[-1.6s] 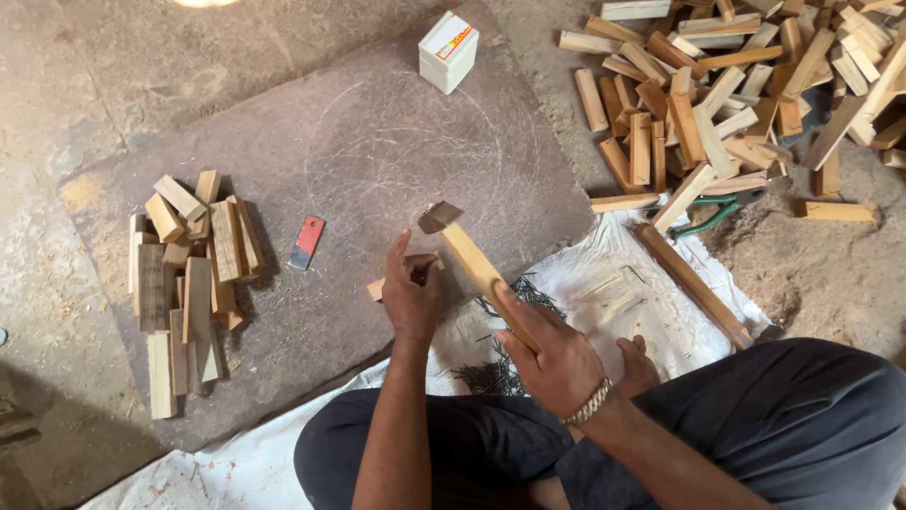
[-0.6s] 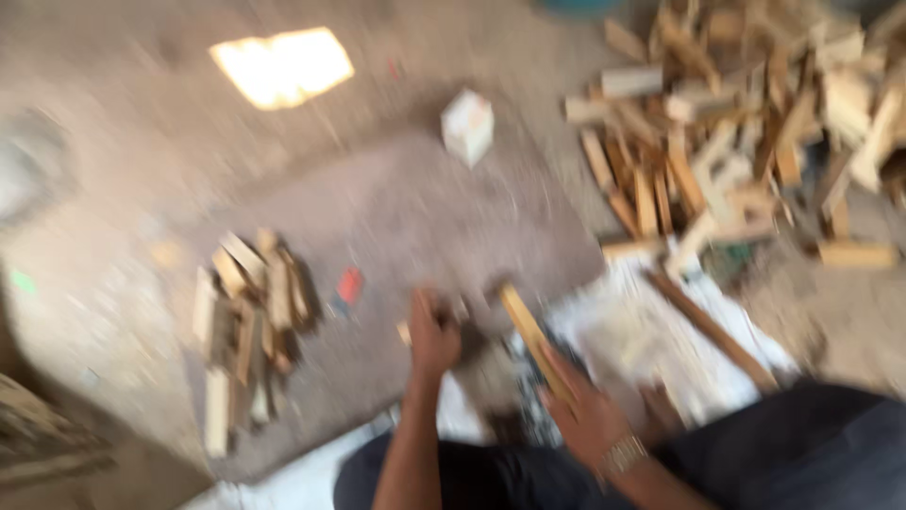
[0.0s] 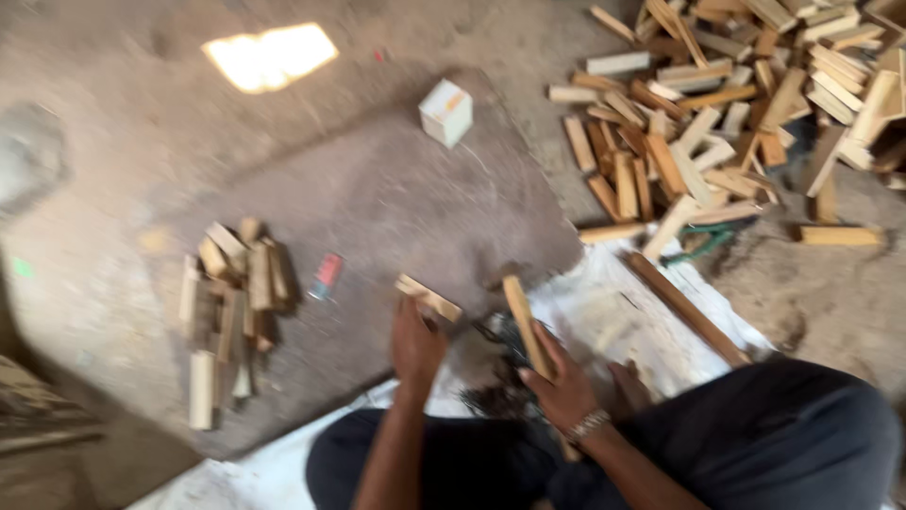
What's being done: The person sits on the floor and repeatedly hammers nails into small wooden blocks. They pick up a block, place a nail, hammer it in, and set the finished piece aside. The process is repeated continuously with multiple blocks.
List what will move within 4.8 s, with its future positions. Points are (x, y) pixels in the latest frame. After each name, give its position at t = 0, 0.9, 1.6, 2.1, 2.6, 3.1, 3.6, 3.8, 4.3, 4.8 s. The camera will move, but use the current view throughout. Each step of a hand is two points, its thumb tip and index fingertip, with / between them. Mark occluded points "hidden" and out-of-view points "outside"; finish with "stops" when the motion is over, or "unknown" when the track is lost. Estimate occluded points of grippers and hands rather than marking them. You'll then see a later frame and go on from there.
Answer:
wooden-handled hammer: (527, 331) (471, 321) (509, 342) (513, 340) (510, 341) (506, 336) (507, 335) (507, 336) (464, 305) (453, 306)
pale wooden block: (429, 297) (406, 305) stops
left hand: (435, 312)/(424, 290) (497, 390)/(494, 369) (509, 384)/(502, 382) (489, 359)/(487, 347) (434, 317)/(432, 313) (423, 283)/(423, 277) (428, 283)/(427, 277) (429, 286)/(429, 277) (428, 292)/(412, 269) (423, 296)/(391, 261)
right hand: (523, 364)/(537, 312) (477, 366)/(485, 310) (508, 389)/(521, 336) (510, 383)/(528, 334) (510, 389)/(523, 340) (504, 383)/(521, 332) (505, 382)/(520, 332) (506, 383)/(524, 337) (475, 363)/(481, 317) (465, 360)/(471, 321)

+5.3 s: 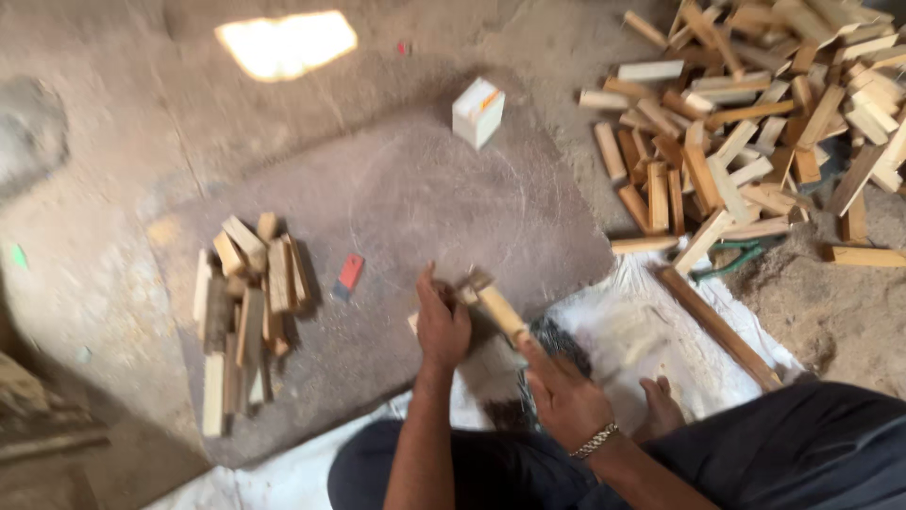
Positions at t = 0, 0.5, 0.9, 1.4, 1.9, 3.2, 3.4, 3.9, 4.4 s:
wooden-handled hammer: (510, 323) (558, 348) (562, 343) (563, 353) (557, 354) (517, 326) (535, 344) (554, 349) (557, 352)
pale wooden block: (442, 309) (451, 303) (536, 211) (690, 157) stops
two-tone orange and pale wooden block: (251, 327) (251, 327) (251, 327) (251, 327) (246, 321) (438, 306) stops
left hand: (457, 300)/(430, 255) (460, 310)/(459, 279) (572, 215)/(550, 214) (324, 327)/(326, 329) (245, 350)/(237, 358) (537, 402)/(535, 387) (536, 406)/(532, 391) (532, 377)/(530, 371) (495, 350)/(499, 341)
right hand: (530, 375)/(528, 335) (543, 361)/(547, 311) (557, 391)/(566, 343) (562, 386)/(565, 342) (552, 385)/(562, 345) (531, 384)/(532, 329) (546, 397)/(547, 337) (552, 393)/(563, 345) (558, 397)/(566, 347)

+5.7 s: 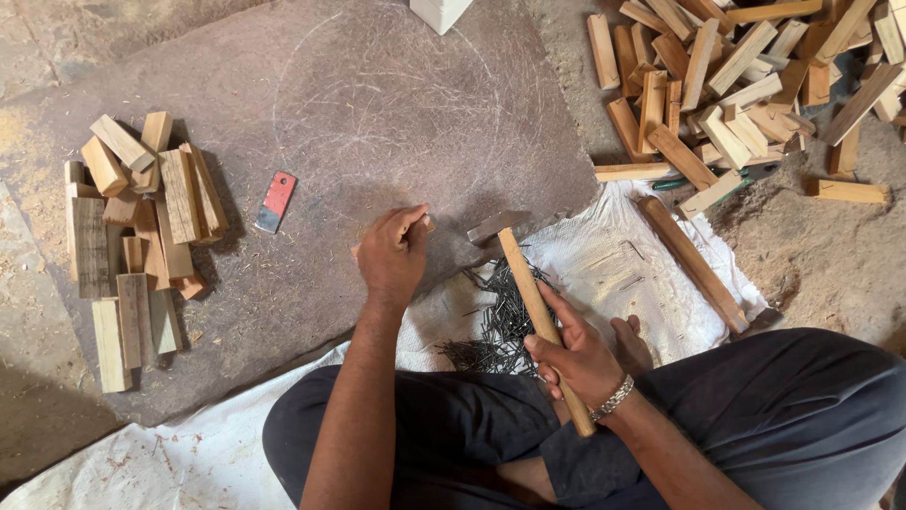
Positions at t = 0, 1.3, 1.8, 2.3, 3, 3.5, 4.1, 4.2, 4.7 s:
wooden-handled hammer: (531, 293) (476, 241) (511, 256) (528, 248) (535, 287) (482, 278) (534, 290) stops
left hand: (424, 218)/(426, 210) (414, 227)/(379, 180) (399, 242)/(377, 206) (466, 250)/(443, 219) (499, 333)/(487, 313) (510, 336)/(506, 327) (503, 307)/(497, 306) (502, 305)/(500, 299) (476, 283)/(474, 276)
right hand: (527, 346)/(538, 287) (497, 316)/(498, 268) (507, 288)/(512, 237) (513, 284)/(525, 228) (529, 339)/(549, 277) (490, 331)/(499, 267) (530, 342)/(546, 282) stops

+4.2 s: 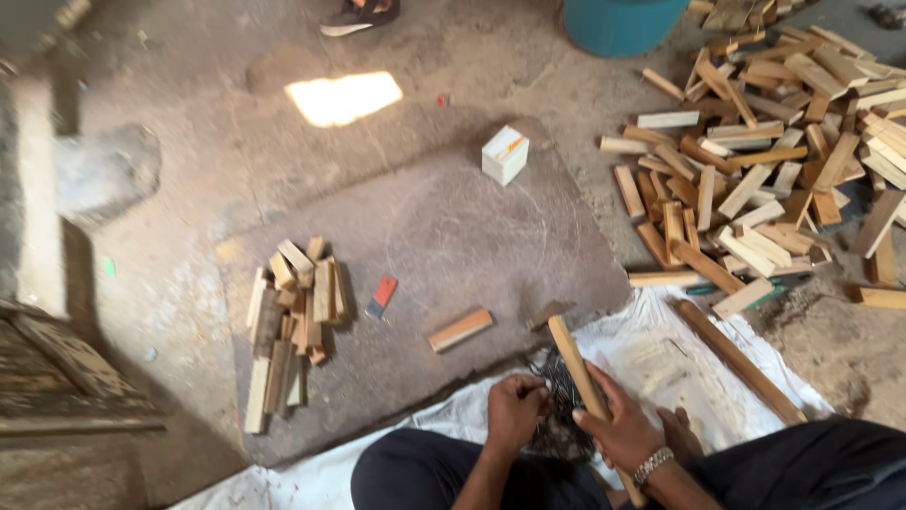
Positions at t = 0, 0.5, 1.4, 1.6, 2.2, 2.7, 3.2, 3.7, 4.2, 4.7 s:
wooden-handled hammer: (578, 370) (576, 368) (578, 369) (578, 369) (562, 357) (523, 328) (515, 330) (557, 372) (564, 367) (576, 383)
two-tone orange and pale wooden block: (462, 330) (462, 330) (463, 328) (463, 329) (460, 330) (460, 332) (460, 328) (460, 326) (481, 281) (712, 212)
left hand: (548, 380)/(546, 376) (524, 358)/(523, 353) (483, 307)/(480, 303) (482, 309)/(481, 304) (485, 313)/(482, 301) (486, 317)/(460, 287) (474, 323)/(448, 282) (472, 315)/(459, 275) (498, 276)/(489, 274) (477, 318)/(480, 297)
right hand: (575, 415)/(587, 365) (571, 412)/(587, 360) (574, 417)/(589, 363) (573, 415)/(589, 362) (565, 407)/(571, 350) (537, 376)/(533, 325) (533, 383)/(530, 331) (541, 406)/(559, 348) (545, 383)/(564, 336) (568, 414)/(579, 371)

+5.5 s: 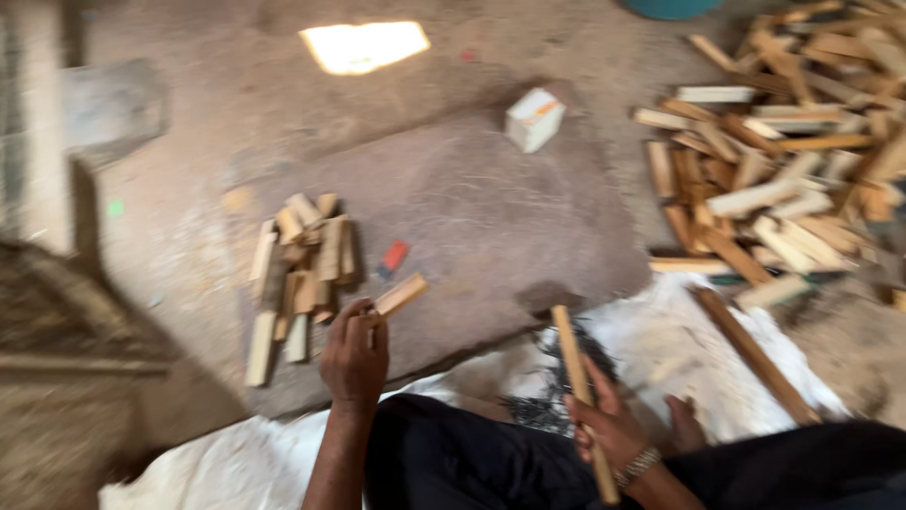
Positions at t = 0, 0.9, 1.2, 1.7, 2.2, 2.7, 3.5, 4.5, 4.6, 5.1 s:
wooden-handled hammer: (575, 366) (576, 370) (567, 327) (576, 347) (584, 348) (582, 347) (585, 355) (574, 319) (570, 306) (552, 291)
brown wooden block: (395, 299) (490, 288) (479, 290) stops
left hand: (378, 314)/(375, 319) (472, 303)/(473, 294) (530, 369)/(526, 356) (572, 397)/(567, 391) (565, 365)/(555, 361) (556, 351)/(556, 344) (504, 277)/(503, 271) (510, 284)/(497, 259) (510, 285)/(490, 254) (511, 284)/(478, 244)
right hand: (565, 401)/(582, 360) (566, 410)/(585, 360) (561, 378)/(576, 324) (563, 381)/(578, 324) (569, 382)/(580, 332) (570, 383)/(585, 338) (579, 402)/(595, 352) (573, 377)/(588, 325) (570, 370)/(586, 319) (559, 355)/(565, 305)

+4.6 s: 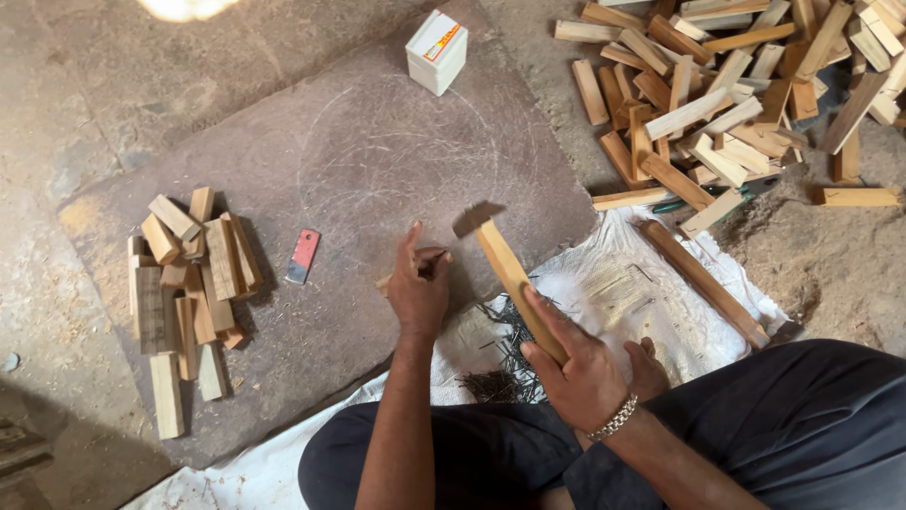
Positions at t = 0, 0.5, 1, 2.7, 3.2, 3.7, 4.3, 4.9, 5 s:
wooden-handled hammer: (515, 280) (493, 269) (486, 279) hidden hidden hidden (499, 297) (539, 315) (539, 314)
brown wooden block: (412, 272) (411, 271) (419, 262) (442, 268) (414, 284) stops
left hand: (447, 258)/(419, 228) (448, 258)/(402, 220) (433, 259)/(392, 220) (469, 245)/(451, 237) (502, 318)/(489, 311) (501, 320)/(495, 314) (505, 358)/(508, 353) (428, 255)/(431, 246) (429, 254)/(431, 245)
right hand: (526, 350)/(535, 293) (513, 338)/(510, 284) (509, 341)/(503, 292) unknown

